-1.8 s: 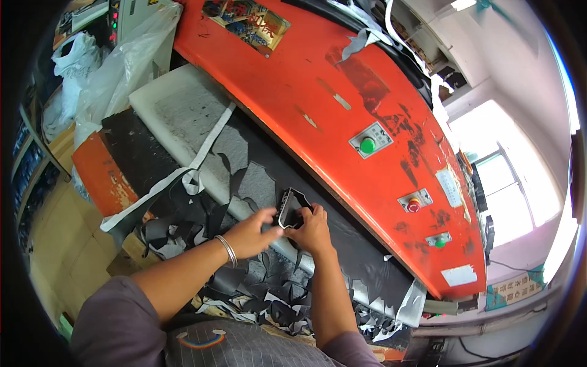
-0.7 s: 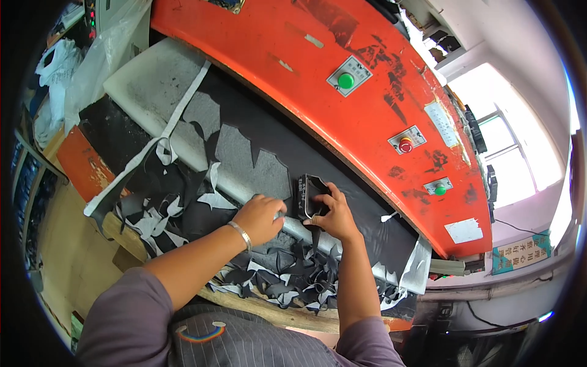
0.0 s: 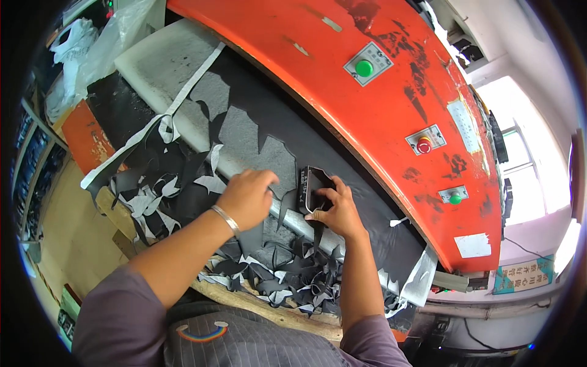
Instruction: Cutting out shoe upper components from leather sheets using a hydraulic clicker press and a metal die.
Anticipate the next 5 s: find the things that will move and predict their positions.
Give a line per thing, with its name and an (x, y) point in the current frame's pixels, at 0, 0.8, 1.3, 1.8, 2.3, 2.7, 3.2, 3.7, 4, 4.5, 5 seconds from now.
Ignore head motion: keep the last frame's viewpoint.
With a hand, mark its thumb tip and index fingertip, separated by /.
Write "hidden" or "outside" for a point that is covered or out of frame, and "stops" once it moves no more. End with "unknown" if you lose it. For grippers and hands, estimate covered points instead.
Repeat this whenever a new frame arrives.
sliding press table with cutting board: (268, 197) (268, 197) (268, 197) (268, 197) (268, 197) (268, 197) (268, 197) (268, 197) (276, 200) (279, 211) (276, 232)
left hand: (266, 195)/(272, 183) (288, 209)/(290, 192) (281, 201)/(286, 190) (276, 201)/(280, 189) (290, 212)/(289, 199) (292, 211)/(289, 200) (282, 200)/(279, 189) (286, 206)/(283, 197) (287, 207)/(283, 198) (360, 144)/(339, 144) (262, 311)/(251, 305)
right hand: (310, 221)/(320, 193) (317, 226)/(337, 200) (305, 223)/(336, 204) (305, 216)/(333, 198) (310, 229)/(337, 211) (309, 226)/(338, 208) (306, 219)/(335, 198) (306, 224)/(333, 205) (307, 225)/(335, 205) (488, 259)/(494, 264) (262, 326)/(274, 308)

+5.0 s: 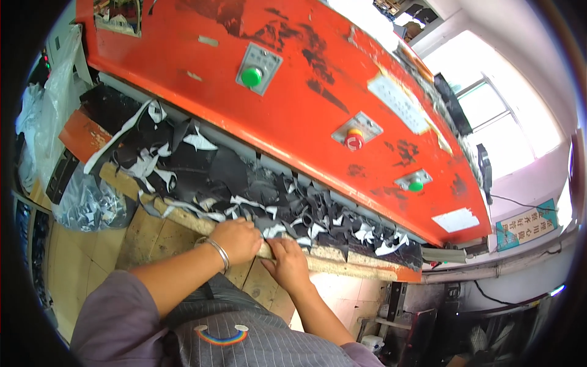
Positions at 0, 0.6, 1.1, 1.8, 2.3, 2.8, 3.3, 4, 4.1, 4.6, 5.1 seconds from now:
metal cutting die: (283, 142) (283, 142) (284, 174) (315, 154) (318, 155) (316, 158) (315, 159) stops
sliding press table with cutting board: (252, 170) (267, 170) (267, 170) (267, 170) (267, 170) (267, 170) (267, 170) (267, 170) (268, 179) (278, 169) (278, 175)
grey-backed cut leather piece: hidden hidden (277, 171) (233, 180) stops
left hand: (258, 244)/(249, 242) (264, 192)/(262, 193) (271, 153)/(271, 154) (277, 167)/(277, 154) (291, 173)/(296, 159) (288, 177)/(293, 164) (269, 115)/(270, 114) (279, 235)/(270, 234) (279, 251)/(272, 249) (285, 242)/(270, 241) (294, 150)/(287, 147)
right hand: (262, 262)/(268, 240) (274, 184)/(287, 158) (275, 186)/(278, 173) (313, 174)/(322, 150) (320, 183)/(338, 163) (317, 184)/(335, 166) (388, 157)/(409, 151) (299, 254)/(308, 234) (287, 268)/(295, 248) (295, 260)/(297, 244) (306, 177)/(316, 153)

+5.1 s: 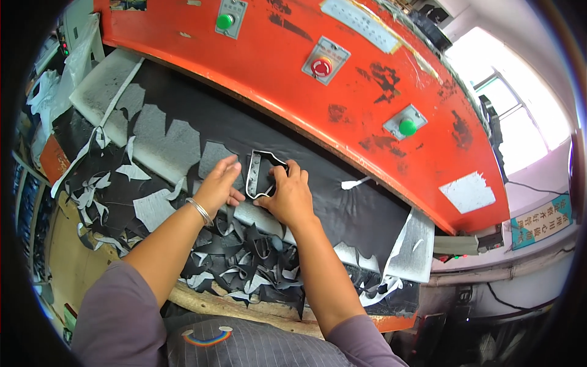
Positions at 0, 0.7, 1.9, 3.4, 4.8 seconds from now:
metal cutting die: (266, 175) (287, 284) (288, 289) (313, 195) (315, 199)
grey-backed cut leather piece: (266, 179) (267, 214) (168, 222) stops
left hand: (237, 166)/(236, 162) (256, 208)/(248, 221) (301, 189)/(293, 161) (278, 216)/(285, 205) (283, 228)/(288, 209)
right hand: (258, 204)/(274, 171) (291, 306)/(295, 278) (326, 278)/(337, 262) (321, 219)/(341, 196) (317, 230)/(341, 208)

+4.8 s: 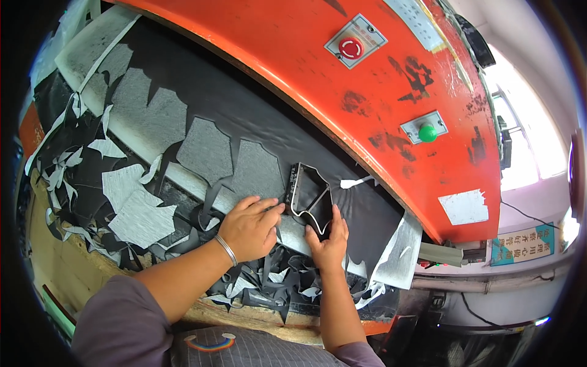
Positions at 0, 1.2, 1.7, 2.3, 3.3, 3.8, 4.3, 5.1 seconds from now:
metal cutting die: (309, 196) hidden hidden (311, 187) (368, 239) (361, 231) (371, 232) (392, 234)
sliding press table with cutting board: (197, 188) (197, 188) (216, 178) (231, 197) stops
grey-backed cut leather piece: hidden hidden hidden (309, 189) (304, 235) (247, 262) (259, 277) (259, 277)
left hand: (273, 228)/(281, 208) (163, 77)/(140, 101) (246, 303)/(241, 301) (265, 263)/(267, 259) (306, 239)/(286, 246) (242, 244)/(225, 254) (341, 248)/(344, 230) (311, 238)/(317, 223)
right hand: (308, 231)/(335, 209) (402, 254)/(412, 252) (258, 326)/(267, 309) (296, 243)/(313, 206) (357, 257)/(368, 238) (351, 247)/(364, 230) (378, 233)/(390, 218) (398, 236)/(394, 238)

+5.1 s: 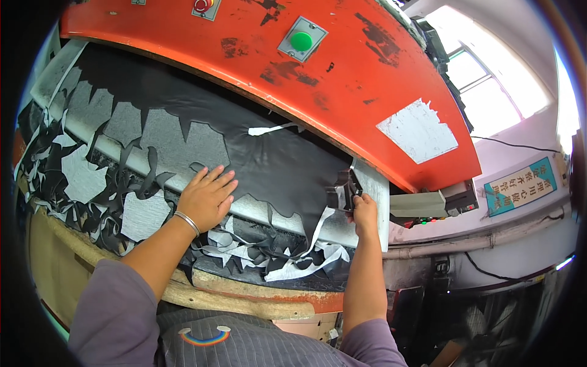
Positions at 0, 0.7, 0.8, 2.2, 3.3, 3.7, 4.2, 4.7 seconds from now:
metal cutting die: (344, 193) (309, 191) (311, 192) (306, 188) (307, 183) (304, 187) (305, 188) (308, 189)
left hand: (230, 199)/(235, 183) (277, 220)/(282, 194) (277, 221)/(283, 196) (271, 225)/(278, 199) (277, 208)/(279, 171) (270, 206)/(277, 174) (272, 194)/(274, 176) (269, 204)/(274, 190)
right hand: (355, 196)/(350, 198) (325, 199)/(333, 192) (323, 204)/(333, 193) (316, 176)/(312, 157) (310, 212)/(326, 196) (311, 223)/(324, 201) (314, 201)/(328, 183) (317, 192)/(332, 177)

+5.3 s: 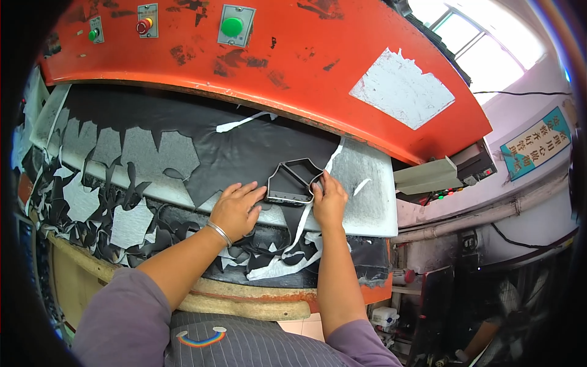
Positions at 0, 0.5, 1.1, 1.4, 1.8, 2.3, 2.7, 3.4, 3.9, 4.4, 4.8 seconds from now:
metal cutting die: (293, 182) (290, 181) (293, 179) (291, 180) (292, 190) (292, 190) (292, 190) (292, 190) (300, 190) (312, 212) (266, 164)
sliding press table with cutting board: (154, 188) (154, 188) (154, 188) (154, 188) (154, 190) (92, 209) (92, 209) (155, 197) (167, 200) stops
grey-backed cut leather piece: hidden hidden hidden hidden hidden hidden hidden hidden (298, 192) (294, 248) (197, 270)
left hand: (258, 208)/(263, 189) (250, 210)/(257, 188) (251, 208)/(255, 178) (256, 201)/(256, 186) (260, 199)/(259, 186) (64, 109)/(59, 110) (71, 139)/(56, 129) (217, 281)/(227, 273) (281, 187)/(278, 184) (285, 247)/(280, 237) (185, 259)/(174, 238)
right hand: (314, 186)/(325, 172) (309, 186)/(322, 170) (309, 187)/(320, 167) (310, 189)/(321, 170) (314, 188)/(324, 169) (249, 161)/(273, 141) (227, 234)/(251, 226) (242, 312)/(252, 292) (288, 192)/(311, 183) (303, 216)/(305, 196) (243, 182)/(260, 161)

